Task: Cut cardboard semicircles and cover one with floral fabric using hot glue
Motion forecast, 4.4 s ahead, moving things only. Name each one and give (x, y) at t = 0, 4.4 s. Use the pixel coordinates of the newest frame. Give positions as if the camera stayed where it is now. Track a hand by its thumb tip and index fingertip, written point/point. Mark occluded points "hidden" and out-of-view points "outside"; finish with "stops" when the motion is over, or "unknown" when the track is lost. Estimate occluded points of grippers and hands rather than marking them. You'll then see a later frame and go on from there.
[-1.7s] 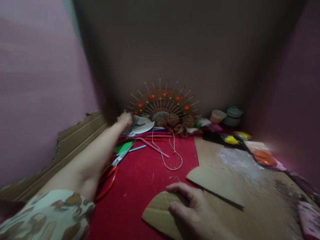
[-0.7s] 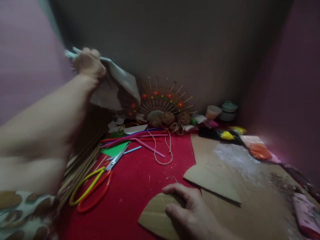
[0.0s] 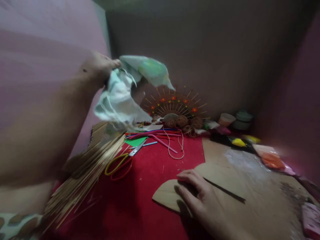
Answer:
pale green floral fabric: (127, 93) (168, 110)
left hand: (124, 63)/(122, 69) (105, 53)/(106, 57)
right hand: (181, 186)/(177, 181) (241, 74)/(237, 68)

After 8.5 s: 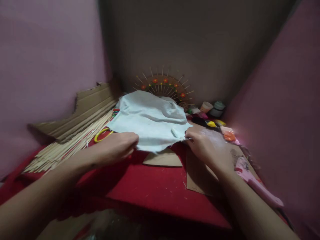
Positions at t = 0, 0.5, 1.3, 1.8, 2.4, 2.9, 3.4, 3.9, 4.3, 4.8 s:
cardboard semicircle: (163, 159) (163, 159) (163, 159) (160, 157) (162, 167) (149, 151) (145, 154) (148, 154) stops
left hand: (132, 148)/(132, 151) (123, 162)/(128, 165) (135, 154)/(135, 158) (135, 153)/(134, 157) (130, 154)/(131, 156) (127, 172)/(126, 179) (119, 175)/(123, 181) (120, 175)/(124, 180) (120, 177)/(122, 181) (120, 178)/(121, 182)
right hand: (190, 139)/(190, 145) (195, 147)/(191, 153) (171, 171)/(167, 169) (168, 160)/(167, 158) (176, 169)/(170, 169) (163, 150)/(156, 150) (155, 155)/(147, 158) (157, 157)/(151, 157) (159, 156)/(151, 157) (161, 155)/(152, 156)

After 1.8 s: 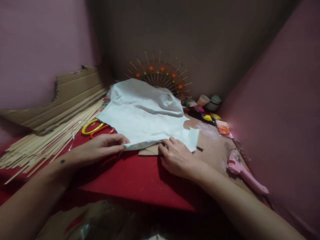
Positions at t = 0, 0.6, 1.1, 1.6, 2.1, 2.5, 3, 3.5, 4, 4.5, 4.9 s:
cardboard semicircle: (155, 150) (157, 161) (143, 145) (139, 147) (142, 148) stops
left hand: (128, 147)/(127, 151) (122, 147)/(124, 150) (119, 166)/(119, 174) (111, 170)/(114, 176) (111, 169)/(116, 174) (111, 171)/(114, 176) (111, 173)/(113, 177) (116, 171)/(116, 172) (137, 161)/(141, 146) (135, 160)/(140, 145) (128, 161)/(130, 142)
right hand: (164, 154)/(162, 151) (171, 162)/(165, 162) (159, 144)/(151, 143) (150, 149)/(141, 151) (152, 150)/(145, 150) (154, 149)/(145, 150) (156, 149)/(147, 150) (155, 149)/(147, 150) (156, 148)/(149, 147) (154, 146)/(149, 147) (157, 148)/(149, 147)

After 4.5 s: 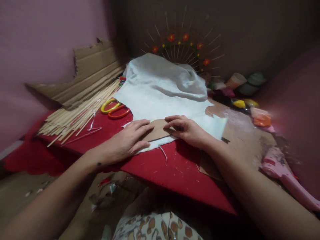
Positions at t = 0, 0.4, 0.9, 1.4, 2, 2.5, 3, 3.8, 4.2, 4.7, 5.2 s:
cardboard semicircle: (158, 129) (157, 130) (164, 127) stops
cardboard semicircle: hidden hidden hidden hidden hidden hidden hidden (220, 126) (223, 124) (216, 95) (222, 113)
left hand: (149, 142)/(154, 128) (142, 142)/(144, 123) (167, 147)/(168, 134) stops
right hand: (169, 131)/(163, 130) (172, 132)/(164, 130) (202, 115)/(194, 110) (212, 116)/(211, 111) (224, 112)/(227, 117) (246, 114)/(246, 113) (213, 119)/(215, 118) (219, 135)/(216, 116) (217, 133)/(213, 120) (225, 105)/(223, 104) (225, 118)/(226, 115)

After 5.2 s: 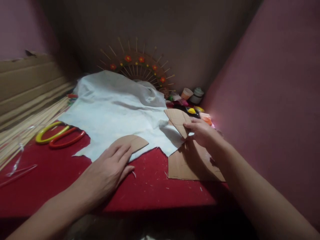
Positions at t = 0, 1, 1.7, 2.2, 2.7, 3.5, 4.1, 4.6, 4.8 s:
cardboard semicircle: (178, 122) (167, 128) (167, 134) (167, 134) (166, 134) (167, 135) (165, 135) (166, 134) (171, 126)
left hand: (134, 165)/(135, 151) (134, 166)/(135, 150) (133, 167)/(134, 150) (134, 166)/(134, 150) (147, 144)/(152, 136) (157, 138)/(163, 129) (155, 135)/(162, 129) (155, 135)/(164, 124) (167, 124)/(166, 126)
right hand: (182, 126)/(182, 123) (175, 126)/(171, 126) (178, 132)/(175, 133) (181, 129)/(177, 129) (182, 133)/(176, 131) (186, 133)/(178, 126) (186, 133)/(179, 125) (188, 132)/(181, 124) (188, 129)/(183, 122)

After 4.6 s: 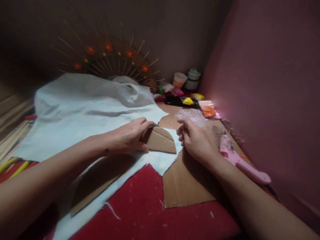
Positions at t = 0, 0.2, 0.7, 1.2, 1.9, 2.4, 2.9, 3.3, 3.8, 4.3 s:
cardboard semicircle: (159, 140) (160, 133) (161, 142) (162, 144) (162, 142) (162, 143) (159, 143) stops
left hand: (145, 145)/(155, 128) (153, 132)/(154, 134) (151, 150)/(161, 142) (146, 149)/(160, 138) (141, 142)/(161, 136) (142, 143)/(162, 135) (144, 145)/(160, 136) (143, 132)/(150, 132) (142, 136)/(145, 138) (133, 129)/(136, 127)
right hand: (185, 133)/(175, 123) (185, 130)/(177, 121) (185, 125)/(180, 122) (185, 124)/(180, 121) (185, 122)/(182, 119) (182, 123)/(177, 119) (166, 144)/(163, 133) (163, 149)/(162, 145) (161, 152)/(160, 148) (155, 152)/(154, 145)

